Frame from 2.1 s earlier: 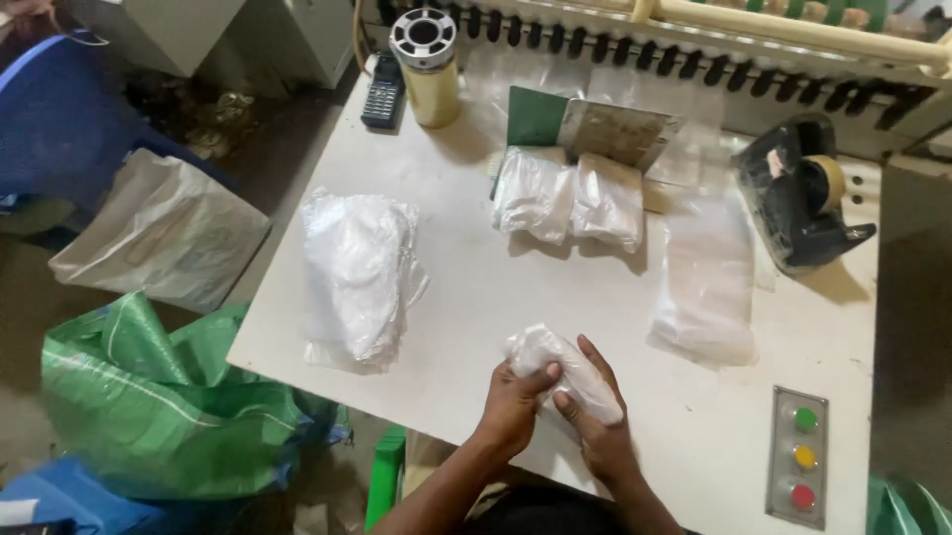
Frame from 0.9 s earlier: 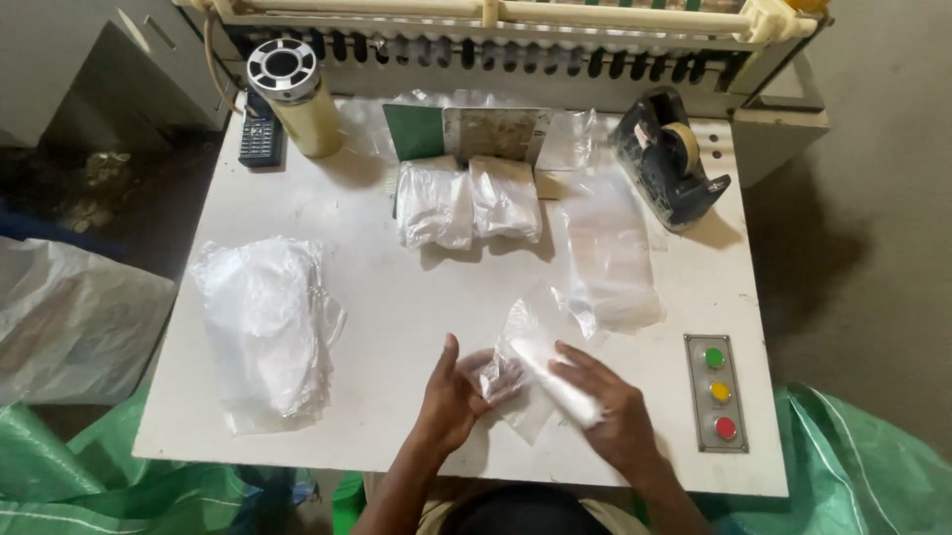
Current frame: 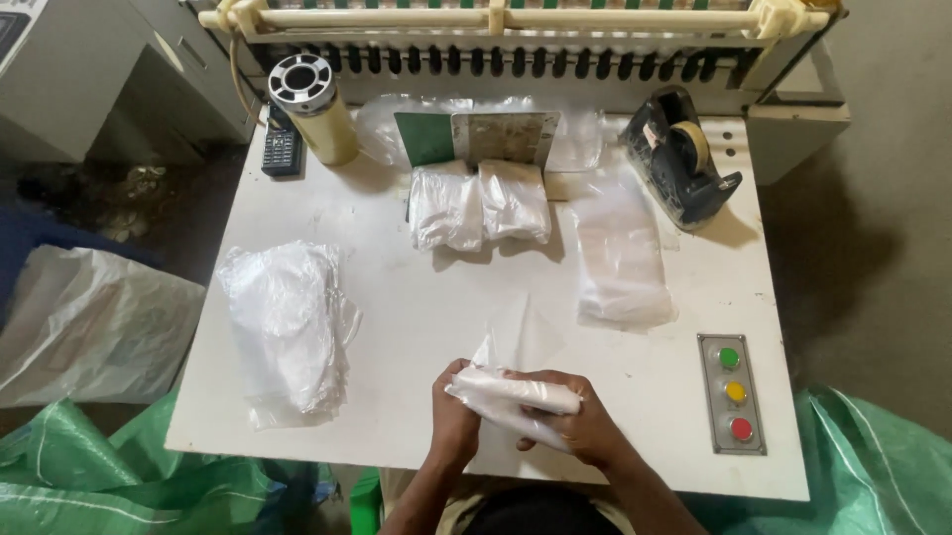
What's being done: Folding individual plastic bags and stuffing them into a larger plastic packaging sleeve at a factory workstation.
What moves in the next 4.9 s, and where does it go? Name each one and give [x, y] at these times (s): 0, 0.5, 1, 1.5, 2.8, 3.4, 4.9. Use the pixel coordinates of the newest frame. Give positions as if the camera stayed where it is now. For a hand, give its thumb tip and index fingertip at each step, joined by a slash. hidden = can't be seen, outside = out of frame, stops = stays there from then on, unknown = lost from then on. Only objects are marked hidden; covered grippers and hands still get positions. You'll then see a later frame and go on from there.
folded bundle of plastic bags: [513, 401] [534, 383] [517, 321] [514, 304] [482, 358] [482, 362] [521, 441]
clear plastic packaging sleeve: [506, 349] [523, 361] [513, 310] [516, 311] [496, 360] [494, 362] [521, 439]
left hand: [484, 381]/[477, 387] [489, 373]/[498, 349] [513, 339]/[513, 335] [528, 375]/[533, 373] [492, 376]/[479, 323] [517, 395]/[530, 390] [512, 417]/[501, 388]
right hand: [515, 416]/[501, 383] [528, 405]/[526, 370] [526, 356]/[518, 336] [529, 369]/[519, 383] [429, 374]/[451, 307] [565, 314]/[557, 296] [518, 409]/[525, 412]

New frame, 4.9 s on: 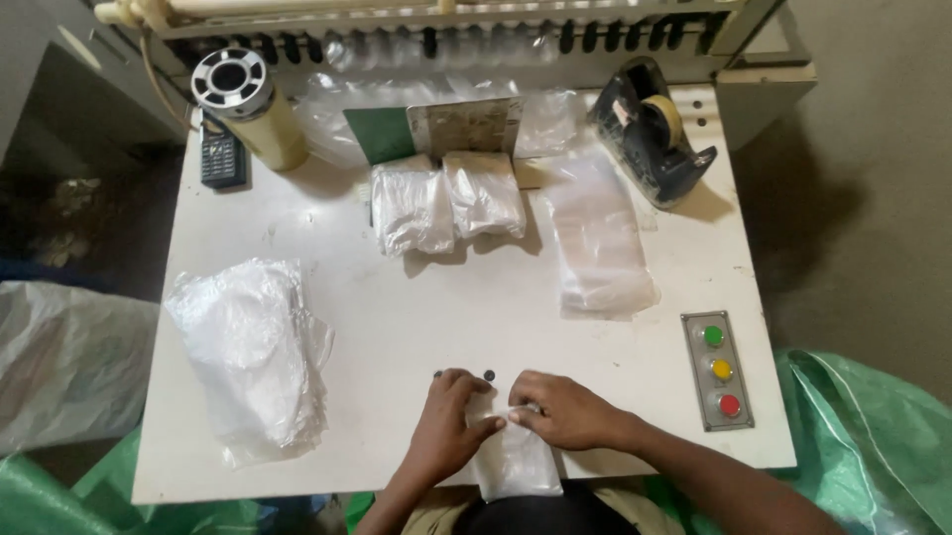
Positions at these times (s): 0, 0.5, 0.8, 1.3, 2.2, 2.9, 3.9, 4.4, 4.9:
folded bundle of plastic bags: [515, 452] [423, 362] [450, 354] [500, 349] [425, 183] stops
folded bundle of plastic bags: [598, 238] [598, 238] [598, 238] [598, 238] [598, 238] [576, 276] [489, 351] [476, 369] [521, 368]
clear plastic packaging sleeve: [515, 449] [423, 362] [450, 354] [500, 349] [425, 183] stops
left hand: [503, 422]/[490, 392] [417, 386]/[414, 390] [457, 373]/[449, 378] [523, 374]/[523, 381] [430, 348]/[427, 342] [495, 340]/[453, 307] [468, 354]/[455, 333] [453, 364]/[448, 364] [247, 380]/[244, 384]
right hand: [509, 415]/[516, 416] [704, 126]/[686, 155] [704, 174]/[709, 178] [524, 357]/[537, 372] [446, 233]/[440, 210] [559, 282]/[581, 257] [504, 429]/[496, 346] [474, 403]/[487, 347] [524, 371]/[520, 352]

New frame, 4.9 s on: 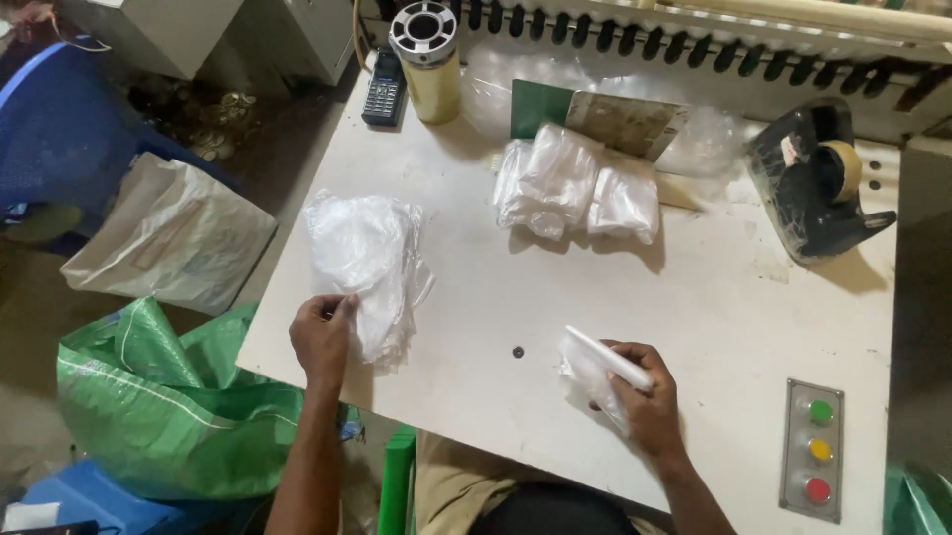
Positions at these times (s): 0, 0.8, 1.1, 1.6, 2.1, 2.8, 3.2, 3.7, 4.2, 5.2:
folded bundle of plastic bags: [604, 372] [637, 398] [646, 393] [600, 407] [622, 371] [577, 337] [558, 369] [565, 353] [614, 378] [571, 451]
clear plastic packaging sleeve: [364, 276] [640, 370] [629, 372] [594, 389] [613, 371] [582, 342] [565, 370] [584, 356] [615, 377] [574, 448]
left hand: [353, 298]/[349, 301] [583, 371]/[584, 362] [576, 347]/[576, 355] [583, 366]/[561, 370] [572, 368]/[591, 353] [611, 401]/[622, 401] [572, 392]/[570, 345] [563, 365]/[566, 311] [590, 358]/[586, 372] [567, 419]/[561, 406]
right hand: [608, 375]/[609, 356] [663, 432]/[635, 382] [670, 417]/[650, 364] [599, 404]/[595, 389] [627, 372]/[625, 347] [608, 360]/[600, 367] [597, 364]/[577, 363] [528, 325]/[549, 279] [614, 397]/[613, 383] [581, 419]/[581, 423]

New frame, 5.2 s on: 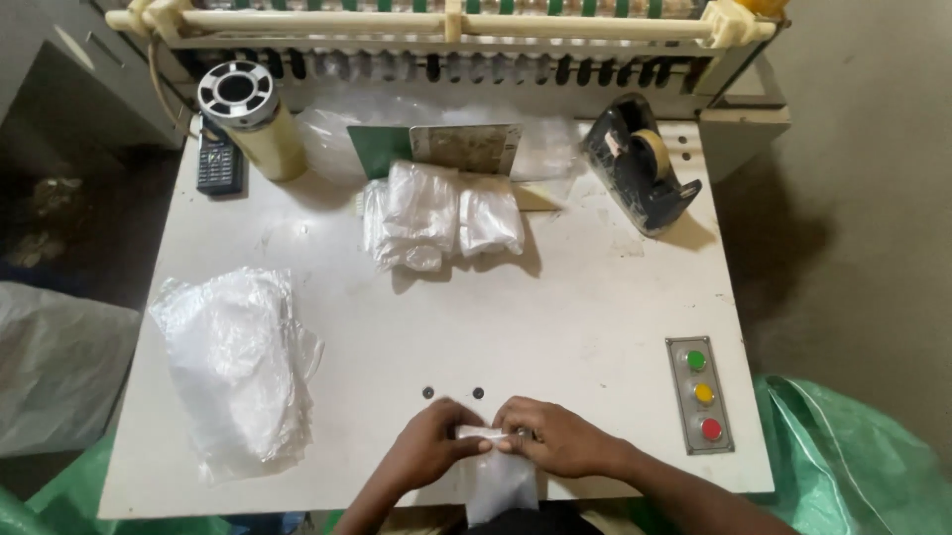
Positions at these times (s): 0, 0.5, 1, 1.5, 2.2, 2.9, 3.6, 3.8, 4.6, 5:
folded bundle of plastic bags: [421, 201] [421, 201] [421, 201] [421, 201] [421, 201] [412, 210] [387, 219] stops
folded bundle of plastic bags: [498, 476] [436, 382] [480, 372] [484, 370] [520, 389] [481, 210] [466, 215] stops
folded bundle of plastic bags: hidden hidden hidden hidden [368, 110] [368, 110] [368, 110] [368, 110] [358, 105] [339, 105]
clear plastic packaging sleeve: [498, 473] [436, 382] [481, 371] [485, 371] [520, 390] [481, 208] hidden hidden hidden hidden
left hand: [488, 443]/[481, 431] [435, 405]/[428, 404] [493, 393]/[489, 389] [510, 407]/[522, 400] [519, 415]/[506, 398] [407, 206]/[401, 179] [425, 221]/[420, 192] [426, 219]/[417, 191] [366, 87]/[338, 131] [349, 131]/[326, 115]
right hand: [499, 441]/[502, 443] [685, 150]/[668, 181] [681, 204]/[673, 214] [523, 388]/[526, 398] [539, 390]/[520, 380] [482, 213]/[513, 177] [437, 222]/[449, 189] [437, 221]/[449, 190] [505, 124]/[556, 110] [540, 149]/[560, 141]

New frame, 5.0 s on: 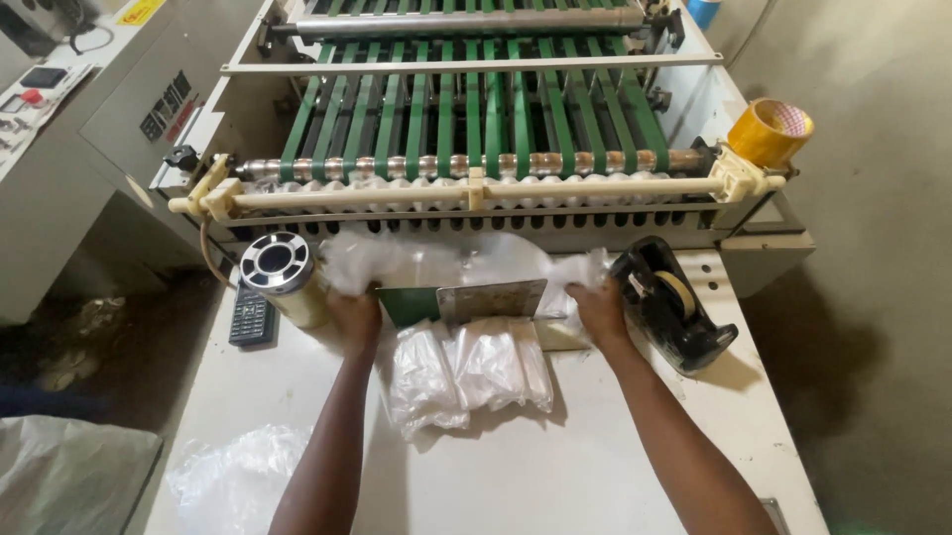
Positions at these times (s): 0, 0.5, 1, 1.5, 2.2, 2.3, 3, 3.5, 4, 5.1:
folded bundle of plastic bags: [372, 265] outside outside outside outside outside outside outside outside outside
flat stack of clear plastic bags: [558, 275] [621, 383] stops
left hand: [380, 280]/[359, 266] outside/[423, 516] outside outside outside outside outside outside outside outside
right hand: [566, 287]/[584, 276] outside/[563, 451] outside/[591, 531] outside outside outside outside outside/[721, 523] outside outside

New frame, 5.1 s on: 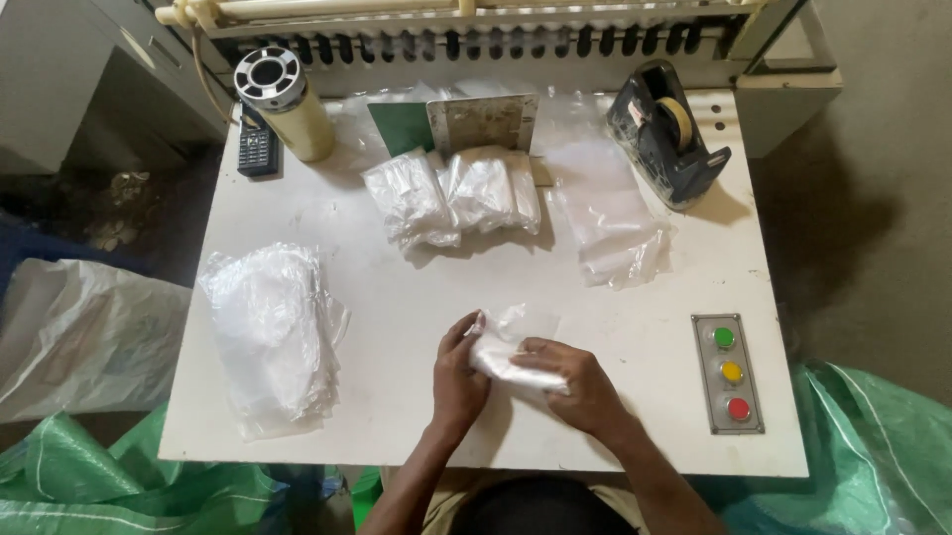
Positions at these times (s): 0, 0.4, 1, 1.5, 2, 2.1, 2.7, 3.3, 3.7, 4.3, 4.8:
folded bundle of plastic bags: [518, 364] [528, 311] [476, 323] [452, 361] [458, 354] [461, 354] [543, 376] [523, 439] [519, 445] [423, 362] [432, 357]
clear plastic packaging sleeve: [518, 349] [526, 303] [479, 328] [453, 360] [468, 349] [470, 349] [536, 375] [516, 428] [512, 438] [424, 358] [432, 353]
left hand: [482, 356]/[484, 326] [497, 334]/[496, 329] [526, 387]/[528, 383] [499, 362]/[470, 313] [463, 378]/[445, 327] [457, 376]/[444, 328] [529, 393]/[546, 381] [519, 410]/[506, 402] [508, 408]/[499, 404] [413, 374]/[409, 373] [422, 367]/[417, 370]
right hand: [550, 381]/[511, 360] [544, 348]/[544, 309] [514, 341]/[508, 355] [543, 300]/[522, 301] [403, 355]/[417, 295] [416, 349]/[436, 290] [555, 385]/[560, 332] [534, 395]/[526, 394] [522, 408]/[532, 409] [737, 114]/[704, 154] [686, 146]/[702, 156]

